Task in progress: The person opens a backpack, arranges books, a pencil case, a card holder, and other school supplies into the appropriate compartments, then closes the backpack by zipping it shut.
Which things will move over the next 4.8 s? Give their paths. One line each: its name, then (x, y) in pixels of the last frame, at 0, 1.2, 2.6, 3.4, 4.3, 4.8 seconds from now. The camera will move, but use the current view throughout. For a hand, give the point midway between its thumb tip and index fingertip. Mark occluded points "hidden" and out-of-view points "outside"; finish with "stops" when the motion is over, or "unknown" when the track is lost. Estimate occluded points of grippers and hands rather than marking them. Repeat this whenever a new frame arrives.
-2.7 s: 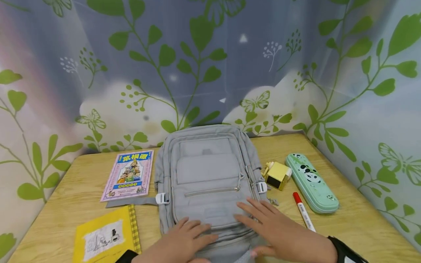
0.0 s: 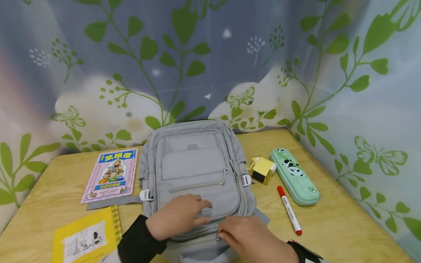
left hand: (211, 212) (208, 245) (137, 192) (194, 210) (181, 179) (135, 159)
right hand: (220, 232) (227, 239) (231, 243) (222, 194) (204, 176) (206, 169)

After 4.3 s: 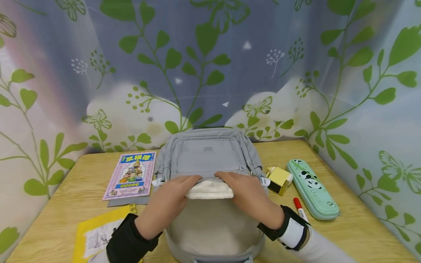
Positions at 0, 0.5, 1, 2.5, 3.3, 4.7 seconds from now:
pink illustrated book: (132, 175) (132, 175) (136, 174) hidden (199, 248) hidden
left hand: (197, 181) (154, 161) (125, 185) unknown
right hand: (219, 180) (222, 174) (224, 180) (222, 177) (221, 170) (217, 176)

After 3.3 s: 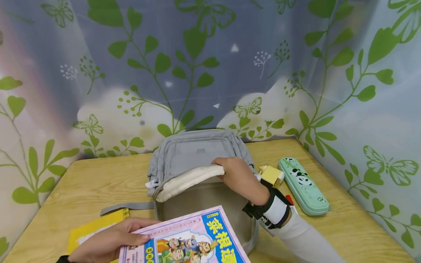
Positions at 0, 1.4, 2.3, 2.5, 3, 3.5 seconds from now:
gray backpack: (203, 186) (199, 191) (201, 195) stops
pink illustrated book: (187, 245) hidden (216, 199) stops
yellow spiral notebook: (95, 229) (95, 229) (95, 229) (95, 229) (97, 239) (104, 243)
right hand: (212, 169) (208, 176) (212, 177) stops

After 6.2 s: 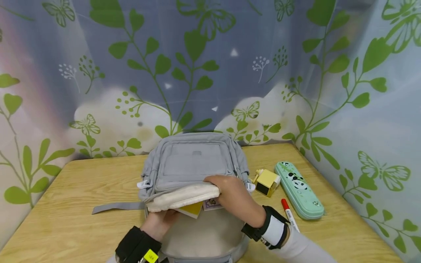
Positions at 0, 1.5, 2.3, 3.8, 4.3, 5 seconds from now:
right hand: (209, 184) (256, 185) (258, 203) (237, 231) (238, 228) (238, 238)

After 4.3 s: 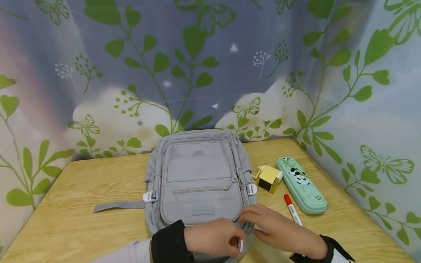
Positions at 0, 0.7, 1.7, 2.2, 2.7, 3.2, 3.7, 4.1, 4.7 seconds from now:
left hand: (239, 247) (211, 238) (141, 207) (141, 201) (147, 193) (178, 188) (209, 196) unknown
right hand: (242, 226) (242, 236) (242, 238) (242, 239) (241, 238) (246, 186) (246, 184) (249, 186) (248, 225)

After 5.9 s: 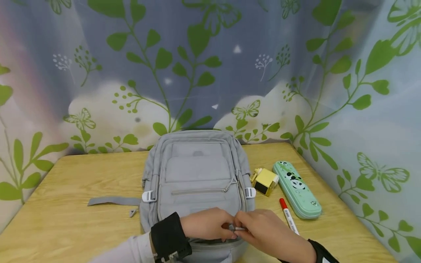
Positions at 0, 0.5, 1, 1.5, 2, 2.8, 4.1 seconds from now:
left hand: (234, 232) (231, 237) (231, 232) (201, 235) (172, 230) (148, 212) (152, 208)
right hand: (236, 226) (240, 211) (231, 219) (232, 218) (231, 218) (232, 218) (208, 227)

